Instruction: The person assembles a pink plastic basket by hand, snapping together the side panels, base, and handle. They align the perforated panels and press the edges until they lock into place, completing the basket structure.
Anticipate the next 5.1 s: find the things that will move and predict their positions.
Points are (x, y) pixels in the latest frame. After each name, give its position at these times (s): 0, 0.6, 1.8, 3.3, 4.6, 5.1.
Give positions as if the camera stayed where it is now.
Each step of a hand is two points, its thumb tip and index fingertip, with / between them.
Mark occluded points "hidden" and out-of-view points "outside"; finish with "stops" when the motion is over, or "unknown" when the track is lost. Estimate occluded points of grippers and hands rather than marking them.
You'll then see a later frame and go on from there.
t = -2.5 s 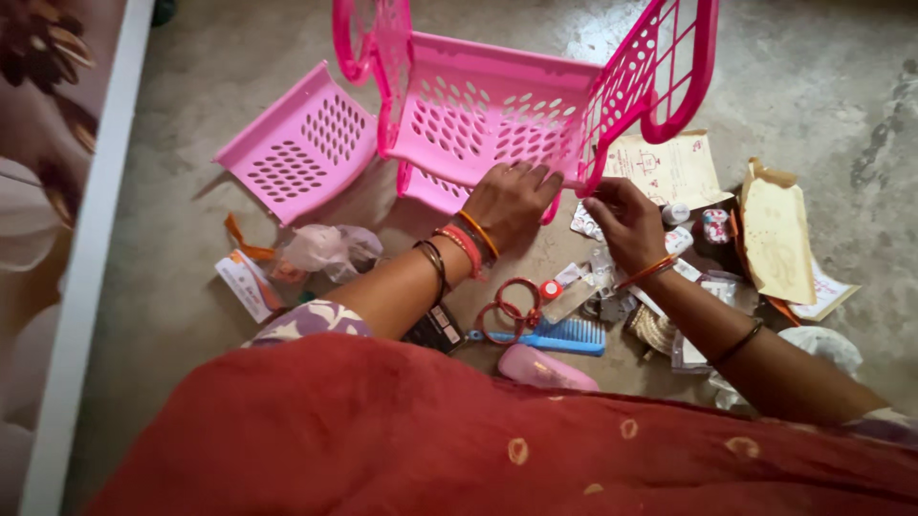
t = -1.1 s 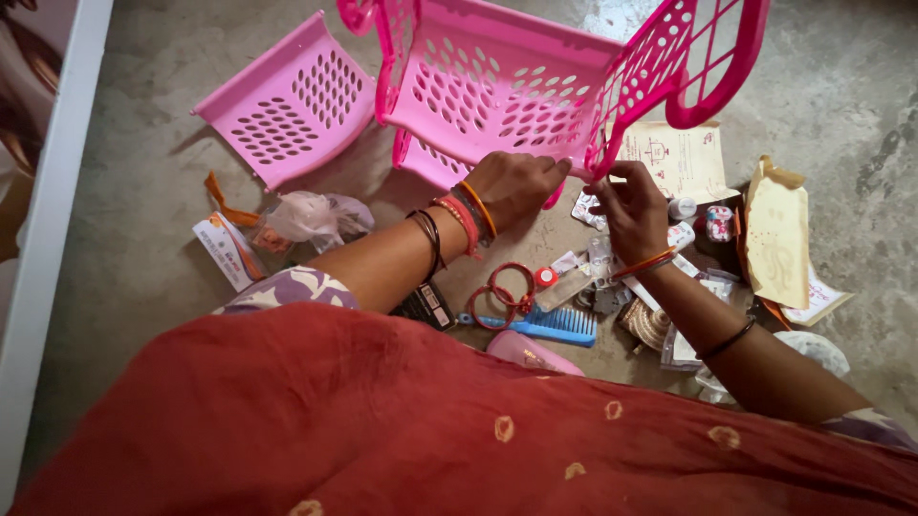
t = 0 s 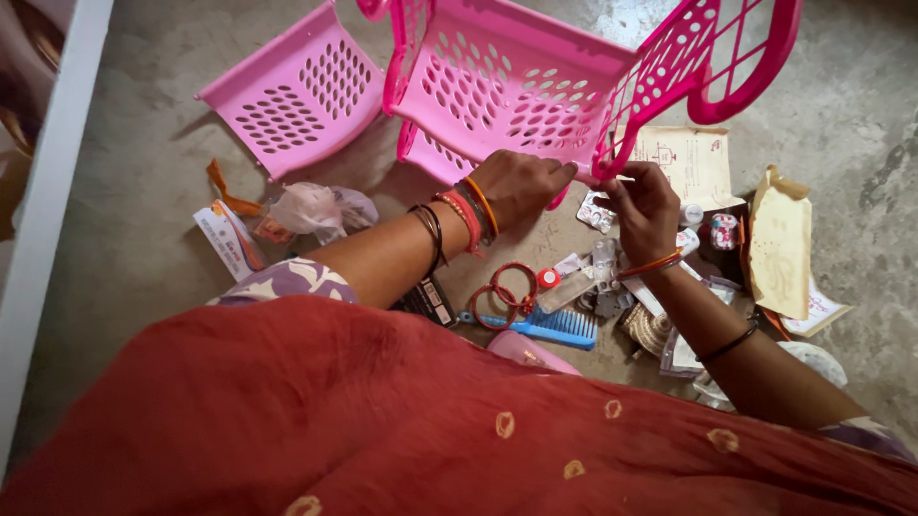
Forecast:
left hand: (546, 189)/(564, 174) (540, 188)/(569, 162) (540, 186)/(560, 172) (571, 205)/(569, 178) (580, 211)/(577, 191) (586, 222)/(592, 180)
right hand: (611, 182)/(613, 172) (607, 186)/(612, 177) (604, 188)/(604, 176) (603, 174)/(604, 151) (614, 188)/(620, 150) (584, 188)/(609, 145)

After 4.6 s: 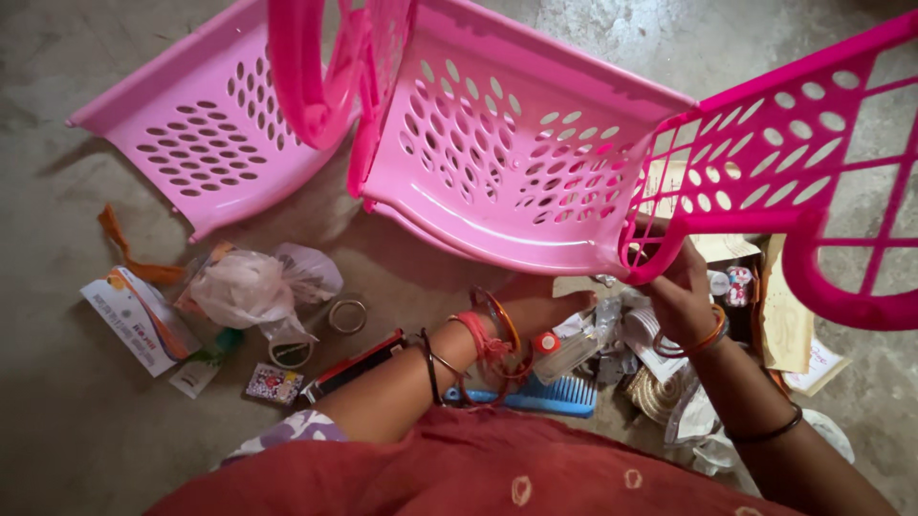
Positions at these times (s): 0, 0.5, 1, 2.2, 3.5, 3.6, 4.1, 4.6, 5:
pink plastic rack with side panels: (519, 151) (517, 153) (512, 151) (509, 152) (510, 152) (510, 151) (493, 140) (474, 152) (485, 143)
left hand: (594, 299)/(585, 265) (608, 330)/(612, 271) (572, 249)/(577, 240) (577, 342)/(582, 323) (580, 267)/(579, 263) (581, 267)/(581, 261) (565, 330)/(577, 307) (554, 136)/(565, 108) (603, 95)/(617, 97)
right hand: (632, 272)/(638, 225) (599, 271)/(628, 222) (601, 268)/(626, 223) (592, 254)/(624, 231) (601, 245)/(609, 236) (603, 242)/(610, 234) (608, 229)/(599, 213) (686, 162)/(673, 118) (671, 127)/(645, 92)

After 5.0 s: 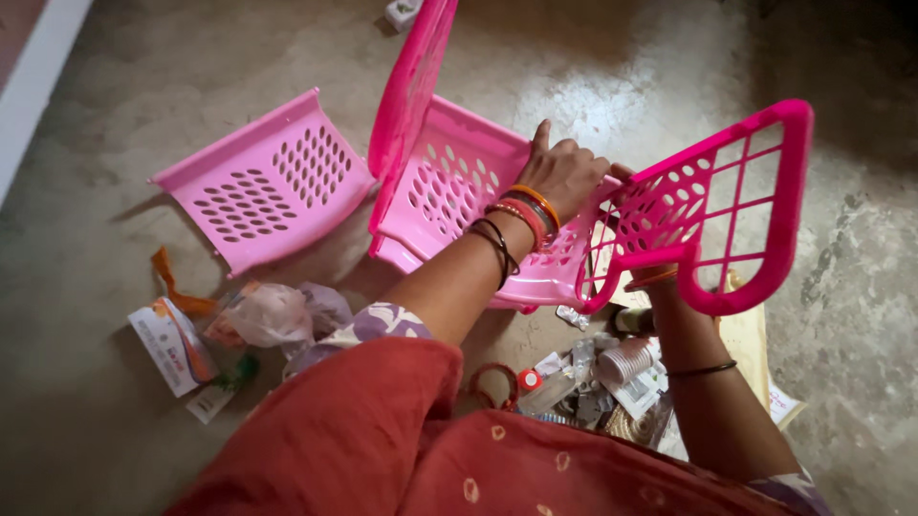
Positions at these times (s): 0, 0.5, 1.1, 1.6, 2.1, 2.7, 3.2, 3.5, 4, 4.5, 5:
pink plastic rack with side panels: (495, 208) (495, 200) (516, 206) (515, 219) (524, 214) (516, 218) (516, 223) (503, 244) stops
light pink perforated tray: (268, 183) (268, 183) (268, 183) (268, 183) (268, 183) (268, 183) (296, 194) (241, 123) (549, 243) (774, 258) (672, 266)
left hand: (586, 171)/(598, 173) (612, 180)/(615, 181) (621, 233)/(629, 189) (420, 215)/(399, 190) (429, 217)/(417, 203) (393, 233)/(383, 203) (309, 249)/(312, 248) (234, 163)/(236, 160) (408, 190)/(415, 179) (428, 6)/outside (416, 79)/(381, 85)
right hand: (640, 194)/(619, 170) (719, 220)/(713, 183) (623, 220)/(627, 183) (580, 290)/(577, 281) (585, 290)/(584, 281) (590, 288)/(585, 276) (602, 287)/(592, 269) (599, 304)/(596, 292) (635, 405)/(698, 348) (645, 244)/(644, 222) (598, 260)/(600, 250)

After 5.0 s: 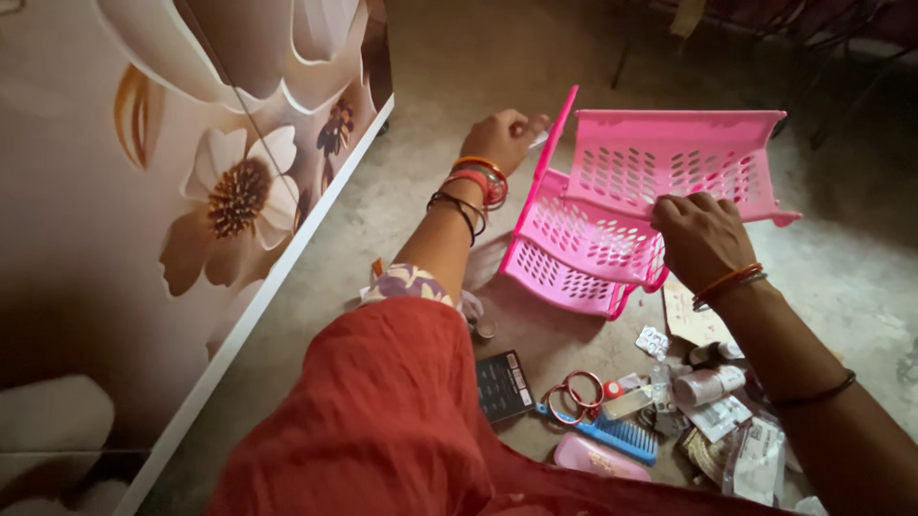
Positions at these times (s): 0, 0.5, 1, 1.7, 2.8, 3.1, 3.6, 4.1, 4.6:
pink plastic rack with side panels: (588, 236) (588, 228) (608, 221) (609, 226) (610, 232) (611, 231) (611, 229) (607, 228) (620, 233)
light pink perforated tray: (674, 165) (684, 147) (700, 128) (698, 130) (700, 140) (701, 141) (705, 137) (710, 135) (716, 140)
left hand: (544, 121)/(523, 132) (557, 134)/(551, 128) (570, 123)/(556, 130) (562, 120)/(556, 139) (567, 119)/(556, 142) (569, 118)/(559, 144) (567, 125)/(554, 150) (557, 115)/(556, 153) (587, 131)/(568, 124)
right hand: (658, 223)/(660, 218) (659, 206)/(652, 203) (662, 193)/(654, 188) (658, 193)/(653, 184) (655, 197)/(650, 196) (644, 201)/(646, 198) (633, 188)/(643, 194) (634, 182)/(644, 194) (623, 198)/(649, 192)

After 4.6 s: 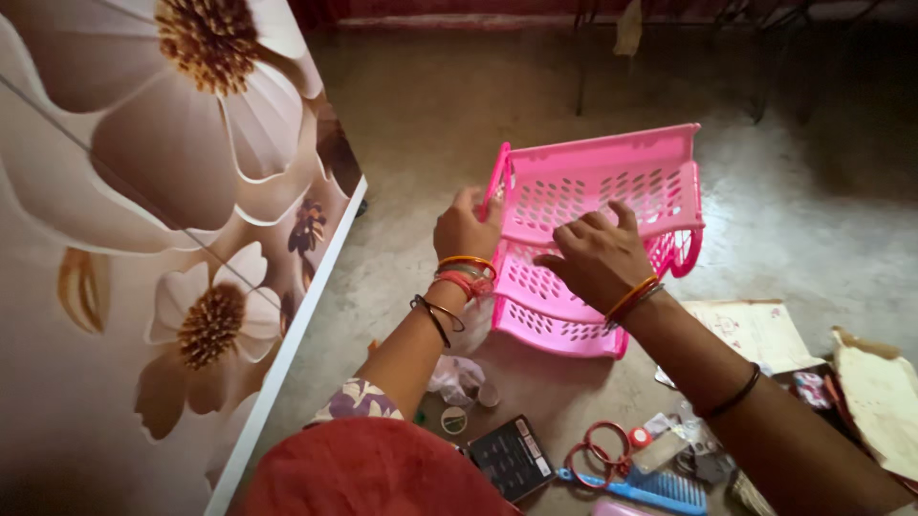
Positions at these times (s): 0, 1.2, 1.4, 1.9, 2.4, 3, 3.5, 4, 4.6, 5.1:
light pink perforated tray: (600, 186) (567, 182) (562, 193) stops
left hand: (496, 200)/(481, 196) (588, 238)/(592, 233) (567, 250)/(589, 241) (575, 248)/(587, 246) (576, 248)/(587, 243) (582, 243)/(587, 244) (587, 243)/(591, 243) (590, 240)/(592, 244) (590, 238)/(594, 240) (598, 238)/(599, 240)
right hand: (541, 257)/(565, 245) (665, 233)/(673, 183) (673, 227)/(682, 178) (671, 226)/(680, 179) (672, 223)/(684, 177) (670, 224)/(681, 177) (671, 221)/(682, 174) (663, 225)/(674, 176) (675, 219)/(686, 173) (668, 222)/(677, 176)

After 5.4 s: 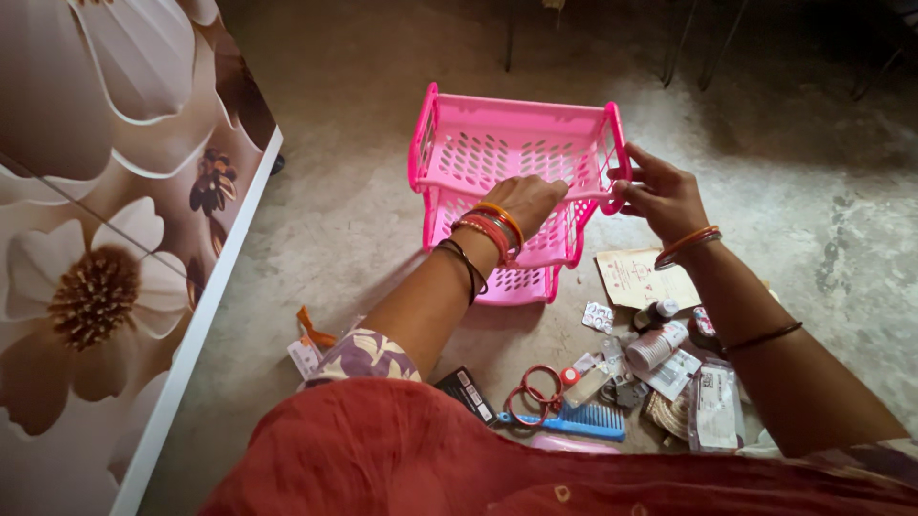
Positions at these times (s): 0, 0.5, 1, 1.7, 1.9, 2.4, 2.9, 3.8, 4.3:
left hand: (544, 198)/(545, 202) (545, 201)/(545, 205) (544, 200)/(546, 203) (548, 201)/(549, 204) (549, 201)/(550, 204) (549, 211)/(544, 210) (551, 204)/(550, 206) (537, 215)/(535, 218) (540, 209)/(546, 184)
right hand: (617, 184)/(625, 140) (629, 195)/(629, 149) (624, 209)/(641, 161) (623, 205)/(630, 189) (622, 204)/(628, 190) (614, 205)/(616, 197) (605, 198)/(610, 197) (603, 202)/(618, 210) (592, 217)/(614, 199)

